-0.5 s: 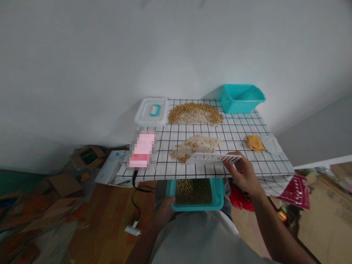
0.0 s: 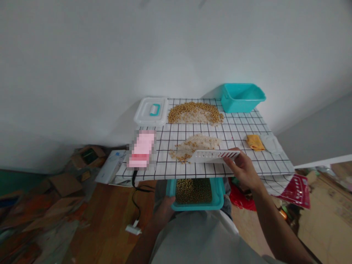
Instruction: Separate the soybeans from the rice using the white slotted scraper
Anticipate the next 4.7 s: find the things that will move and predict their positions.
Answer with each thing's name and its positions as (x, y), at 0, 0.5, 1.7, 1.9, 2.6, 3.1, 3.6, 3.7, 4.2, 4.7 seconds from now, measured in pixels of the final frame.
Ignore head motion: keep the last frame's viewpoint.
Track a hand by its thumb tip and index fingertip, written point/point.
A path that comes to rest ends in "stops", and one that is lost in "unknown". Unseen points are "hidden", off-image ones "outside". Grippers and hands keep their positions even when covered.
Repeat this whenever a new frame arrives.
white slotted scraper: (215, 156) (215, 164) (212, 149) (203, 149) (202, 157) (218, 158) (218, 165) (217, 162) (215, 165) (208, 161)
right hand: (226, 157)/(224, 155) (226, 165)/(223, 162) (221, 152)/(221, 149) (214, 152)/(213, 149) (214, 159)/(213, 156) (228, 162)/(227, 158) (228, 168)/(227, 164) (227, 165)/(226, 162) (225, 167)/(224, 164) (219, 164)/(218, 160)

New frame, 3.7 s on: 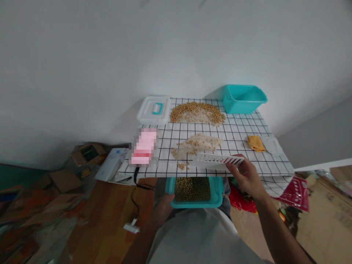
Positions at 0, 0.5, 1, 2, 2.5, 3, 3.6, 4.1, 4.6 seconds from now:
white slotted scraper: (218, 161) (216, 164) (210, 160) (200, 158) (200, 163) (215, 158) (210, 163) (213, 165) (220, 162)
right hand: (228, 165)/(227, 161) (226, 166)/(225, 163) (220, 162)/(219, 159) (211, 159)/(210, 157) (210, 163)/(208, 161) (226, 161)/(226, 158) (221, 164)/(219, 161) (223, 166)/(221, 164) (232, 166)/(231, 163)

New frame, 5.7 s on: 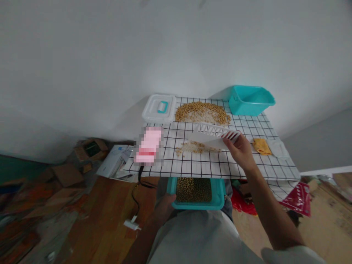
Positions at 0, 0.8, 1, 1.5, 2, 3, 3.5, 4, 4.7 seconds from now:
white slotted scraper: (215, 136) (211, 139) (210, 140) (213, 143) (220, 148) (231, 164) (214, 162) (213, 158) (203, 167)
teal container with soybeans: (195, 192) (197, 192) (198, 192) (199, 192) (201, 192) (201, 193) (193, 193) (188, 192) (191, 191)
right hand: (224, 139)/(224, 136) (222, 139)/(221, 138) (220, 141)/(220, 140) (224, 146)/(224, 144) (233, 152)/(232, 150) (242, 171)/(242, 168) (224, 165)/(223, 161) (223, 162)/(222, 158) (216, 169)/(214, 165)

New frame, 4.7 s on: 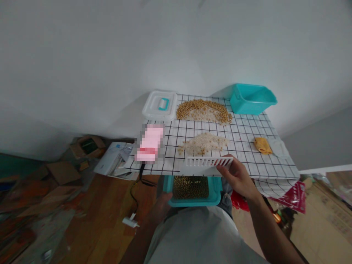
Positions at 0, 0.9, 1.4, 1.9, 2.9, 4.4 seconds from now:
white slotted scraper: (206, 165) (192, 137) (200, 147) (203, 152) (210, 153) (207, 158)
left hand: (172, 193)/(176, 192) (172, 192)/(178, 185) (172, 191)/(178, 185) (172, 190)/(178, 187) (177, 193)/(180, 192) (176, 192)/(181, 188)
right hand: (219, 167)/(217, 163) (203, 136)/(202, 134) (212, 144)/(210, 142) (215, 150)/(213, 147) (223, 154)/(219, 148) (221, 159)/(217, 154)

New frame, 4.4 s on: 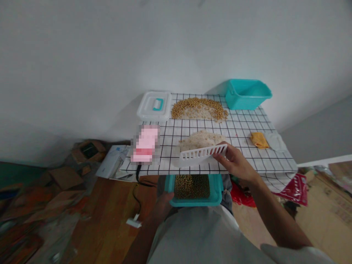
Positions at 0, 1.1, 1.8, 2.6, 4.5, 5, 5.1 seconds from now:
white slotted scraper: (202, 155) (204, 157) (203, 160) (195, 142) (197, 131) (215, 134) (211, 138)
right hand: (215, 156)/(212, 151) (217, 157)/(214, 154) (216, 160)/(214, 158) (205, 148)/(205, 144) (206, 128)/(207, 125) (223, 136)/(226, 132) (222, 140)/(225, 136)

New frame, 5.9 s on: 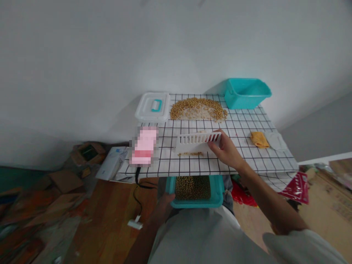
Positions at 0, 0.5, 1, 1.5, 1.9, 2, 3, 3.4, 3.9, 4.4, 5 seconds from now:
white slotted scraper: (197, 142) (196, 148) (195, 147) (196, 150) (198, 154) (199, 155) (227, 144) (228, 144) (222, 150) (227, 153) (229, 155)
teal container with soybeans: (194, 190) (195, 190) (194, 190) (194, 190) (195, 190) (195, 190) (203, 191) (206, 191) stops
right hand: (209, 143)/(210, 139) (208, 149)/(209, 144) (208, 148)/(208, 144) (209, 150)/(209, 146) (211, 155)/(210, 151) (211, 156)/(211, 152) (239, 147)/(241, 143) (238, 147)/(239, 144) (234, 151)/(235, 149) (237, 154)/(238, 151) (239, 157)/(239, 154)

